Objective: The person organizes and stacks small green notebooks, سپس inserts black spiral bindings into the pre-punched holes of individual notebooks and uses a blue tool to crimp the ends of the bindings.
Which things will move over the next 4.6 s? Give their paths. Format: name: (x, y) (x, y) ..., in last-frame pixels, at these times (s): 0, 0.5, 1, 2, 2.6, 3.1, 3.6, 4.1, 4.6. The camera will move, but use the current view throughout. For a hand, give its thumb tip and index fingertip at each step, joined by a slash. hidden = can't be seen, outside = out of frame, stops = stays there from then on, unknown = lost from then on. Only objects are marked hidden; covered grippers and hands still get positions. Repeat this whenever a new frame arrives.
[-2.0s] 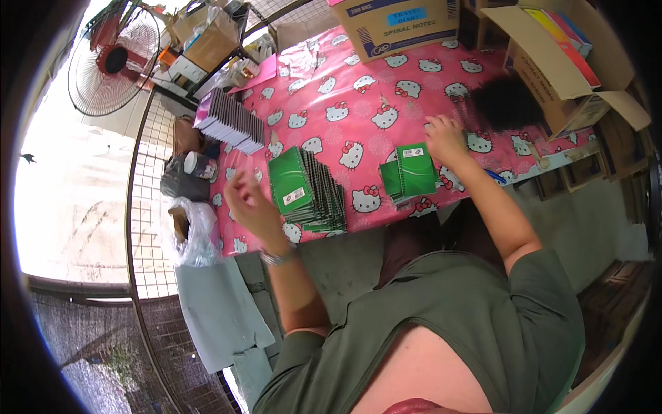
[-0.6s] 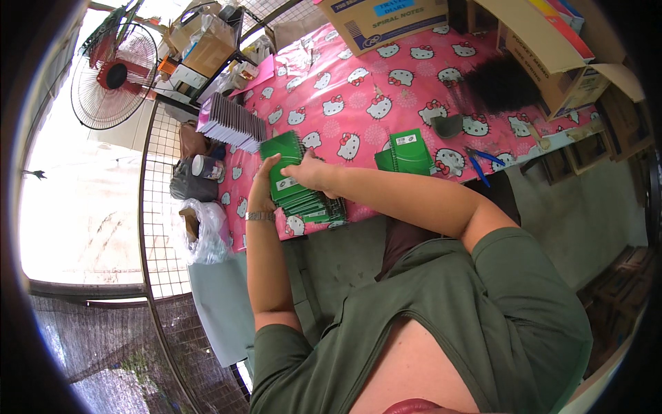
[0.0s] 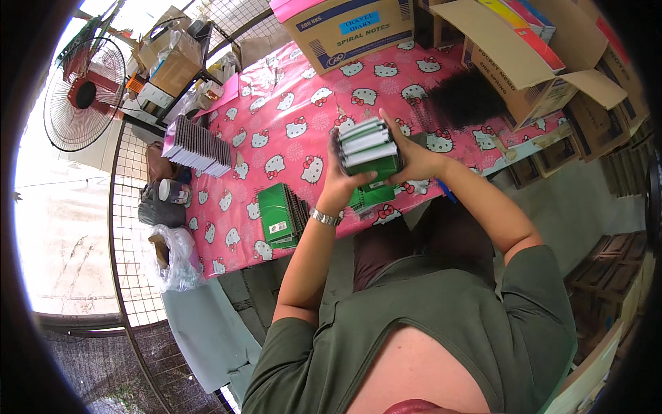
bunch of green spiral notebooks: (367, 150) (367, 163) (210, 205) (239, 239) stops
bunch of green spiral notebooks: (278, 213) (278, 213) (278, 213) (278, 213) (278, 213) (255, 222) (334, 153) (359, 165) (349, 172)
left hand: (376, 175)/(339, 129) (381, 195)/(365, 158) (265, 202)/(269, 168) (241, 238)/(243, 235) (250, 204)/(245, 199) (266, 199)/(270, 205) (362, 169)/(336, 136) (388, 192)/(349, 145) (394, 190)/(361, 154)
right hand: (389, 181)/(383, 108) (388, 201)/(384, 132) (285, 195)/(269, 126) (312, 206)/(313, 171) (286, 199)/(301, 192) (272, 206)/(275, 220) (365, 185)/(362, 113) (384, 198)/(381, 135) (385, 204)/(364, 139)

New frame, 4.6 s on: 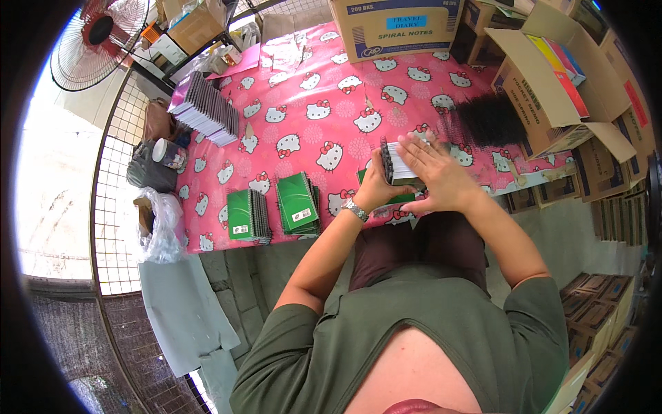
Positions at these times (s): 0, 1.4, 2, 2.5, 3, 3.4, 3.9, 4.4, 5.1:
bunch of green spiral notebooks: (401, 166) (232, 212) (234, 217) stops
bunch of green spiral notebooks: (297, 203) (297, 203) (293, 203) (361, 156) (407, 159) (337, 150) (209, 209) (213, 217) (215, 212)
left hand: (415, 192)/(389, 150) (221, 195)/(229, 207) (285, 196)/(281, 197) (339, 186)/(336, 155) (397, 186)/(383, 149) (342, 170)/(332, 144) (197, 203)/(205, 203) (198, 216)/(204, 211) (237, 238)/(223, 248)
right hand: (411, 204)/(409, 136) (225, 210)/(248, 202) (301, 201)/(312, 197) (350, 178)/(366, 130) (405, 183)/(409, 135) (359, 170)/(356, 125) (208, 213)/(230, 204) (348, 120)/(344, 117) (472, 130)/(473, 121)

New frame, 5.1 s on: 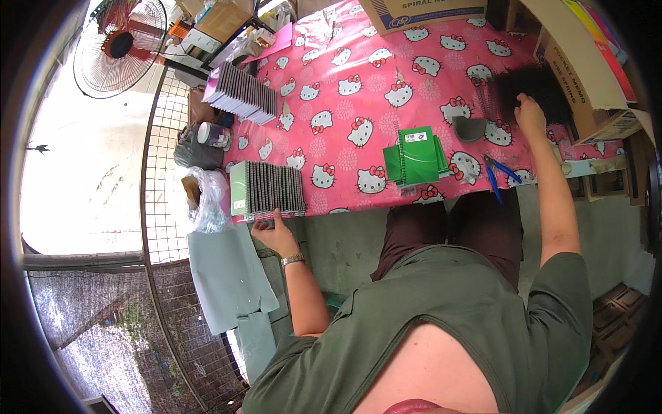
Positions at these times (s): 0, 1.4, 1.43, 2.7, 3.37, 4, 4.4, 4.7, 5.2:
small green notebook: hidden (424, 158) (424, 158) (405, 155) (405, 158) (422, 164) (417, 162) (418, 161) (414, 157)
dark grey rubber pad: (470, 128) (470, 128) (470, 128) (470, 128) (468, 122) (454, 154) (447, 154) (437, 146) (416, 141)
black spiral binding coil: hidden (502, 102) (502, 102) (442, 159) (441, 165) (445, 168) (433, 166) (430, 163) (417, 154)
left hand: (273, 208)/(260, 217) (398, 171)/(394, 151) (415, 176)/(417, 156) (417, 159)/(414, 150) (423, 167)/(424, 157) (424, 171)/(419, 156) (424, 172)/(417, 153) (418, 169)/(411, 151) (400, 156)/(397, 145)
right hand: (518, 106)/(520, 96) (513, 91)/(510, 88) (509, 93)/(506, 91) (443, 157)/(434, 149) (450, 130)/(456, 122) (442, 161)/(432, 157) (435, 158)/(428, 157) (427, 153)/(419, 151) (412, 147)/(404, 144)

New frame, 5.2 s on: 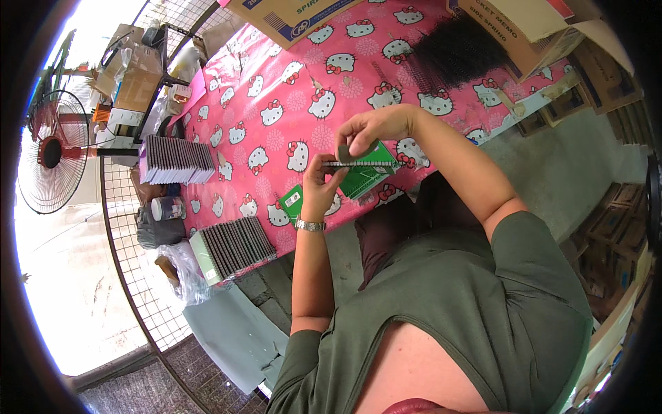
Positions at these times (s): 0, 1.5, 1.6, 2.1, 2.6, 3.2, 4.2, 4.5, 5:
small green notebook: (358, 165) (324, 187) (302, 205) stops
small green notebook: (366, 176) (366, 176) (366, 176) (366, 176) (344, 167) (346, 172) (347, 171) (349, 169) (354, 174)
blue-handled pliers: hidden (393, 181) (411, 155) (443, 148) stops
dark grey rubber pad: (352, 151) (373, 116) (373, 116) (373, 116) (373, 116) (373, 116) (385, 123) (389, 111) (382, 154)
black spiral binding coil: (358, 164) (323, 186) (300, 203) (314, 201) stops
black spiral binding coil: hidden hidden hidden (384, 70) (386, 154) (380, 160) (385, 171) (380, 170) (376, 173)
left hand: (345, 167)/(337, 157) (303, 200)/(298, 189) (288, 201)/(283, 190) (381, 180)/(378, 165) (360, 166)/(356, 156) (363, 166)/(358, 156) (370, 177)/(363, 163) (370, 172)/(356, 160) (373, 179)/(358, 167)
right hand: (350, 158)/(343, 156) (394, 177)/(391, 162) (412, 153)/(411, 140) (378, 70)/(380, 65) (385, 153)/(374, 147) (385, 159)/(371, 150) (393, 135)/(374, 119) (389, 123)/(387, 102) (378, 166)/(368, 161)

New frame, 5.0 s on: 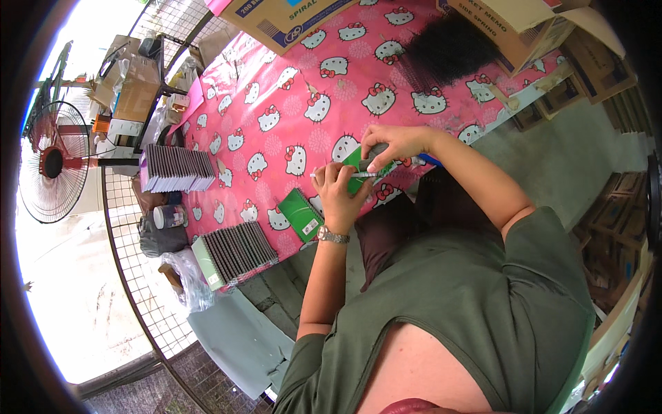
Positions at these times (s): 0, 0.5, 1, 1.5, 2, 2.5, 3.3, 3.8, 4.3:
small green notebook: (346, 177) (348, 177) (352, 176) (352, 176) (350, 168) (348, 162) (298, 213) stops
small green notebook: (360, 166) (360, 166) (360, 166) (360, 166) (360, 166) (360, 166) (360, 166) (343, 173) (338, 177)
blue-handled pliers: (426, 158) (426, 158) (426, 158) (420, 157) (414, 155) (339, 203) (419, 151) stops
dark grey rubber pad: (374, 156) (359, 161) (354, 155) (342, 163) (373, 114) stops
black spiral binding coil: (370, 175) (362, 174) (360, 173) (355, 175) (337, 153) (337, 155) hidden hidden hidden
black spiral binding coil: hidden hidden hidden hidden hidden hidden (415, 72) (394, 119) (382, 161)
left hand: (368, 181)/(353, 170) (344, 181)/(333, 171) (349, 179)/(339, 168) (346, 178)/(333, 169) (323, 179)/(322, 174) (326, 182)/(323, 175) (331, 200)/(321, 191) (350, 181)/(351, 166) (360, 170)/(352, 164)
right hand: (371, 168)/(362, 163) (361, 171)/(351, 165) (355, 173)/(347, 163) (346, 173)/(343, 164) (419, 163)/(416, 138) (352, 203)/(341, 177) (406, 73)/(412, 66) (390, 123)/(375, 117) (384, 159)/(374, 158)

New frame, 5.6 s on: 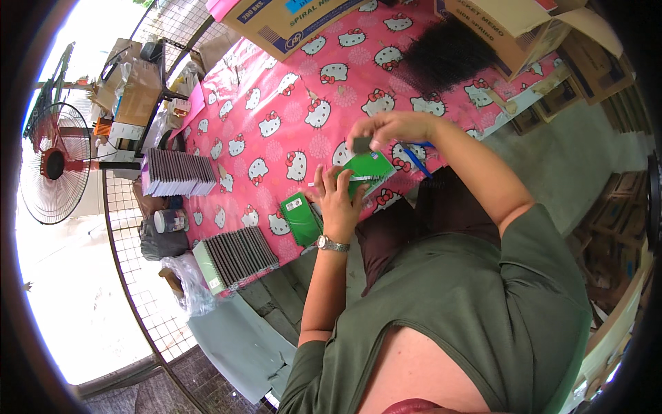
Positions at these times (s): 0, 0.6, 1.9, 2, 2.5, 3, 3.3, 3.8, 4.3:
small green notebook: (345, 181) (354, 179) (359, 179) (360, 176) (356, 165) (354, 170) (354, 165) (327, 183) (300, 213)
blue-handled pliers: (416, 154) (416, 154) (416, 154) (416, 154) (416, 154) (380, 186) (345, 201) (358, 201) (421, 147)
dark grey rubber pad: (362, 143) (375, 157) (365, 162) (358, 155) (368, 117) stops
black spiral binding coil: (379, 177) (376, 176) (366, 177) (364, 175) (357, 163) (343, 162) (343, 161) (327, 180) hidden
left hand: (363, 184)/(353, 175) (370, 182)/(356, 170) (355, 182)/(346, 171) (355, 180)/(346, 169) (343, 173)/(337, 167) (330, 182)/(327, 176) (330, 186)/(327, 179) (323, 193)/(319, 184) (343, 181)/(335, 170)
right hand: (372, 156)/(357, 148) (386, 166)/(366, 163) (356, 163)/(351, 163) (355, 164)/(350, 163) (363, 127)/(364, 109) (388, 195)/(383, 164) (359, 215)/(345, 188) (365, 209)/(356, 190) (405, 91)/(407, 82)

